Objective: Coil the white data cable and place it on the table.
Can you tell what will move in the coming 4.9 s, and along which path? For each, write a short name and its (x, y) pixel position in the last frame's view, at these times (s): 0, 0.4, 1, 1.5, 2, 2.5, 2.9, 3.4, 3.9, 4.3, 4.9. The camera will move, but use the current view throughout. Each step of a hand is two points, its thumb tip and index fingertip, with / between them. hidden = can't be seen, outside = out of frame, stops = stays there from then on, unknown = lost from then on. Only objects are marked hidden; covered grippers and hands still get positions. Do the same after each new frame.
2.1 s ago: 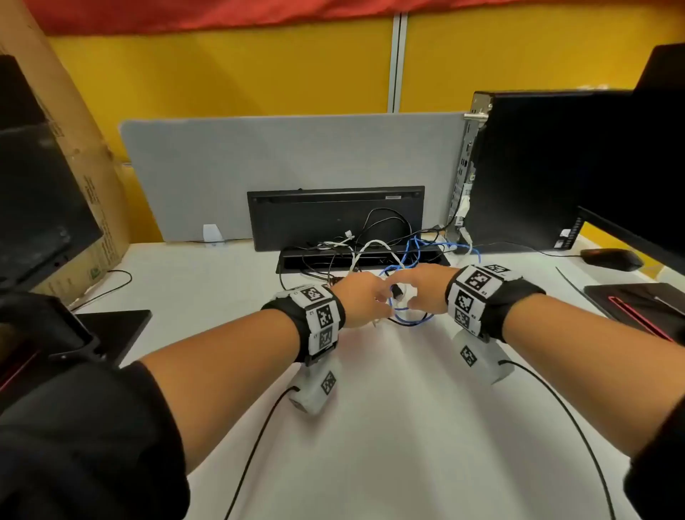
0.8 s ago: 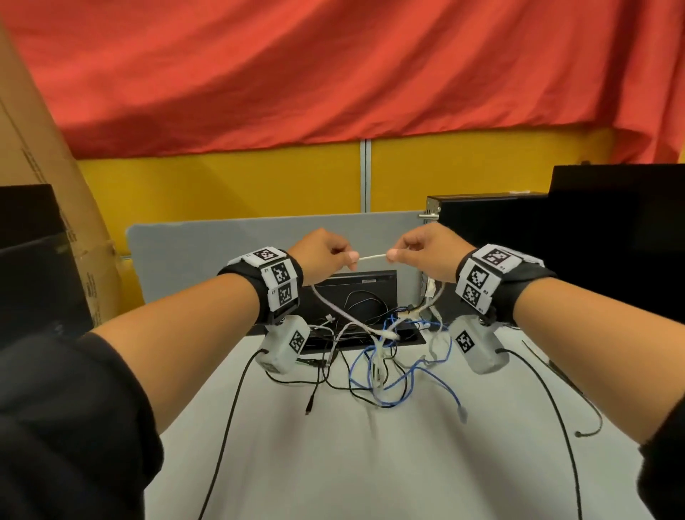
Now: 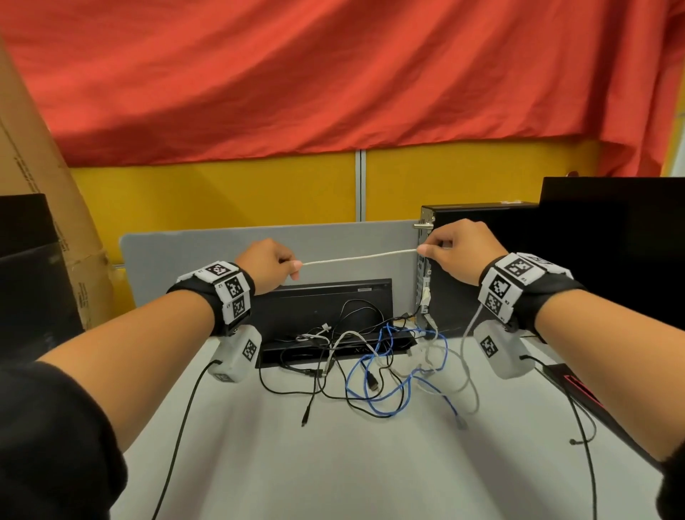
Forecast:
white data cable: (364, 256) (351, 265) (320, 310) (347, 301) (336, 301) (331, 307) (349, 314) (353, 303) (327, 281) (326, 278) (336, 263)
left hand: (298, 260)/(294, 277) (284, 243)/(293, 253) (312, 285)/(312, 260) (342, 314)/(370, 301) (334, 267)/(347, 265) (339, 297)/(352, 283) (352, 304)/(369, 311) (330, 268)/(350, 270) (305, 238)/(316, 236) (310, 253)/(320, 251) (334, 246)/(351, 243)
right hand: (419, 245)/(426, 255) (415, 288)/(422, 300) (337, 326)/(374, 333) (361, 267)/(377, 292) (361, 315)/(372, 339) (345, 319)/(360, 338) (363, 290)/(367, 301) (382, 330)/(366, 331) (360, 390)/(338, 404) (353, 351)/(345, 305) (343, 283)/(357, 248)

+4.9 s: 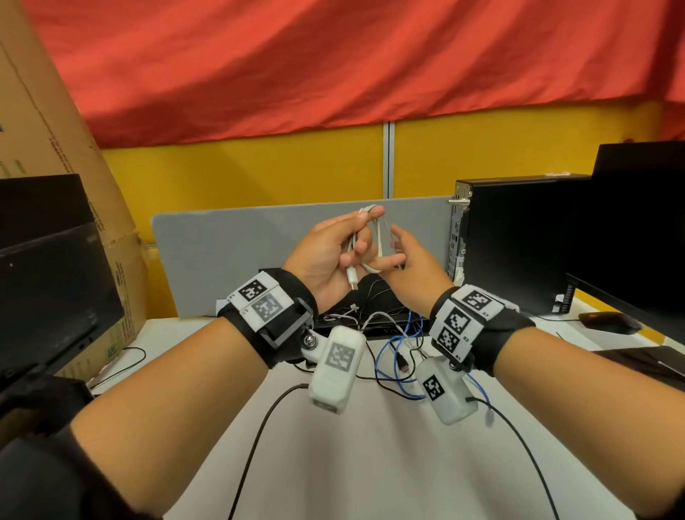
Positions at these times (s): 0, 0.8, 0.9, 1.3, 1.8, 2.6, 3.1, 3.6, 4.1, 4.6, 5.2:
white data cable: (369, 241) (357, 258) (364, 267) (375, 280) (377, 290) (365, 298) (371, 296) (349, 293) (375, 276) (369, 272) (382, 276)
left hand: (369, 222)/(387, 219) (363, 252)/(377, 239) (365, 270)/(372, 251) (375, 277)/(386, 296) (374, 261)/(372, 281) (356, 261)/(356, 282) (357, 261)/(368, 280) (333, 263)/(339, 283) (350, 245)/(361, 263) (343, 247)/(357, 264) (359, 257)/(374, 271)
right hand: (377, 263)/(390, 225) (369, 308)/(376, 325) (375, 305)/(383, 320) (395, 264)/(392, 268) (391, 265)/(372, 262) (368, 276)/(388, 278) (380, 266)/(372, 275) (385, 269)/(382, 278) (400, 268)/(389, 268) (381, 262)/(369, 268) (387, 263)/(385, 247)

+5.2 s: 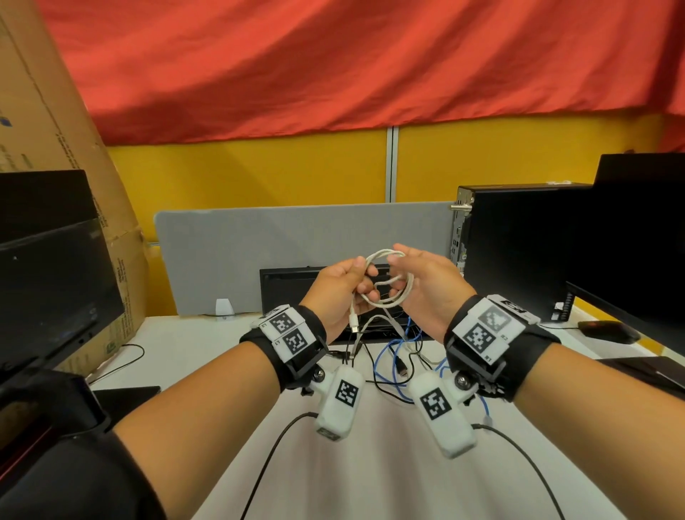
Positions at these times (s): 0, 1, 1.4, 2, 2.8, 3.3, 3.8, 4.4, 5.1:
white data cable: (383, 279) (363, 291) (359, 282) (381, 272) (390, 276) (384, 281) (368, 281) (382, 274) (385, 280)
left hand: (361, 259)/(375, 274) (346, 255)/(358, 272) (340, 252)/(354, 265) (353, 256)/(368, 264) (362, 271)/(376, 273) (358, 275)/(368, 278) (345, 276)/(351, 280) (365, 287)/(373, 286) (373, 295)/(381, 298)
right hand: (389, 266)/(387, 250) (393, 287)/(394, 296) (409, 295)/(408, 300) (393, 281)/(390, 278) (398, 277)/(389, 262) (407, 295)/(409, 292) (404, 295)/(404, 301) (396, 301)/(397, 297) (394, 292)/(396, 290)

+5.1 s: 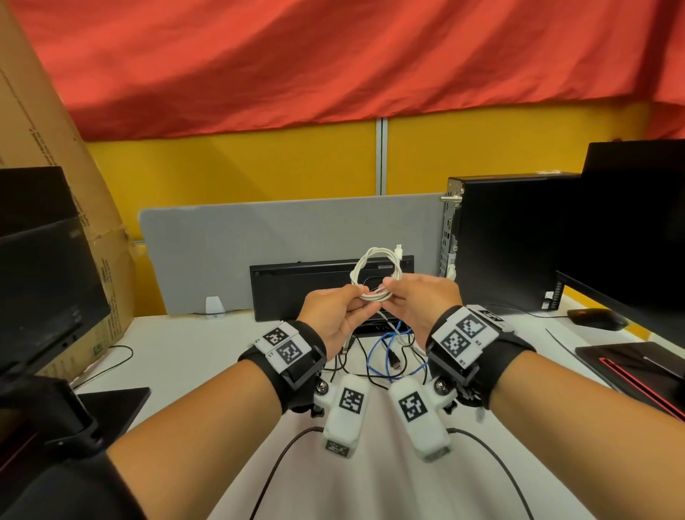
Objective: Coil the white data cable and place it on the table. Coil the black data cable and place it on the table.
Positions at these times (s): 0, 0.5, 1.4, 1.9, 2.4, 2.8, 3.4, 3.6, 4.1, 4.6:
white data cable: (376, 273) (369, 277) (313, 306) (254, 423) (254, 432) stops
black data cable: (332, 369) (332, 369) (332, 369) (332, 369) (332, 369) (332, 369) (403, 345) (401, 297) (398, 225) (412, 222)
left hand: (363, 289)/(372, 292) (357, 296)/(365, 295) (295, 309)/(299, 308) (242, 414)/(244, 406) (284, 366)/(287, 361) (370, 372)/(377, 363) (397, 347)/(397, 349) (406, 299)/(404, 306) (353, 226)/(355, 237) (340, 220)/(342, 231)
right hand: (385, 285)/(387, 284) (380, 279)/(372, 273) (314, 326)/(312, 313) (334, 379)/(337, 379) (359, 367)/(362, 367) (400, 363)/(397, 359) (410, 356)/(401, 347) (405, 299)/(405, 307) (448, 215)/(445, 222) (495, 222)/(488, 231)

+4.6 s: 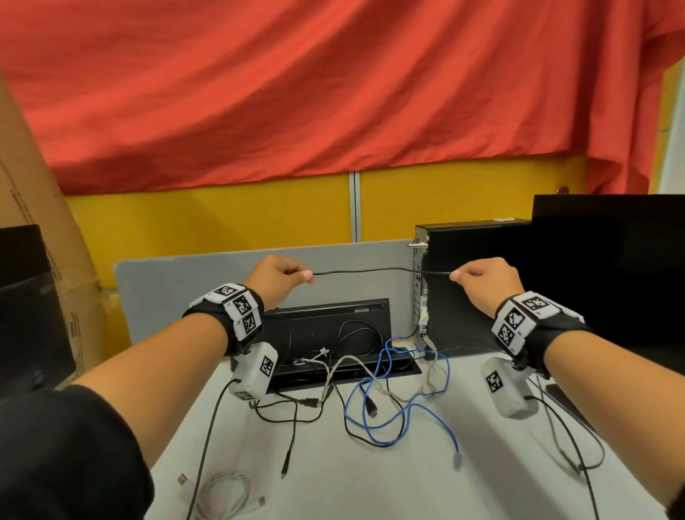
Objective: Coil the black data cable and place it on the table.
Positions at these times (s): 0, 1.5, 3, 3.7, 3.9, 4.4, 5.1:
black data cable: (381, 269) (379, 307) (383, 322) (370, 304) (372, 304) (373, 302) (328, 329)
left hand: (311, 271)/(314, 282) (328, 283)/(327, 298) (319, 296)/(316, 313) (334, 308)/(331, 328) (321, 312)/(319, 332) (308, 291)/(300, 317) (302, 305)/(298, 277)
right hand: (454, 269)/(449, 277) (418, 300)/(412, 296) (444, 307)/(441, 306) (406, 290)/(403, 298) (424, 289)/(419, 296) (445, 298)/(441, 308) (381, 385)/(382, 403)

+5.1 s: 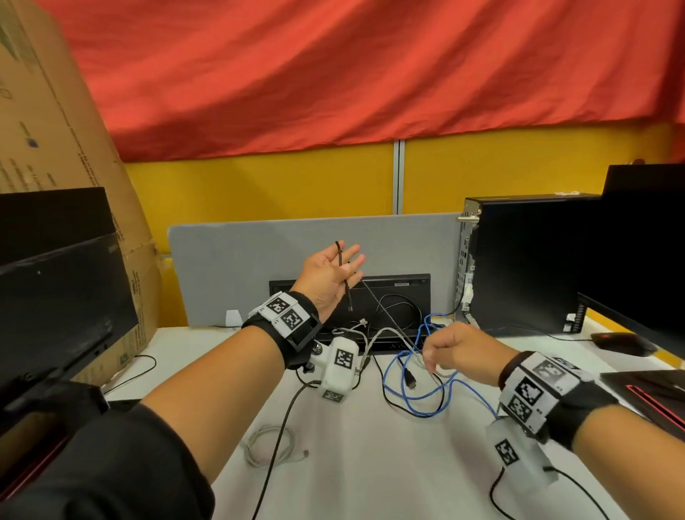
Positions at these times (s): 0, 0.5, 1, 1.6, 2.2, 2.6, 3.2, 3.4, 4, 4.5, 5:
black data cable: (375, 298) (385, 297) (417, 298) (379, 298) (397, 319) (411, 313) (381, 302) (381, 304) (400, 311) (389, 294) (375, 312)
left hand: (349, 273)/(345, 245) (379, 292)/(375, 262) (417, 304)/(440, 289) (380, 268)/(379, 255) (397, 315)/(429, 308) (409, 291)/(434, 301) (379, 268)/(390, 268) (385, 277)/(391, 265) (406, 292)/(434, 293) (393, 259)/(409, 261) (386, 289)/(401, 286)
right hand: (428, 357)/(430, 374) (416, 312)/(432, 330) (442, 260)/(438, 281) (401, 332)/(411, 365) (406, 290)/(415, 298) (417, 276)/(411, 292) (393, 340)/(399, 369) (402, 331)/(407, 351) (425, 274)/(417, 281) (399, 337)/(399, 360) (406, 314)/(419, 333)

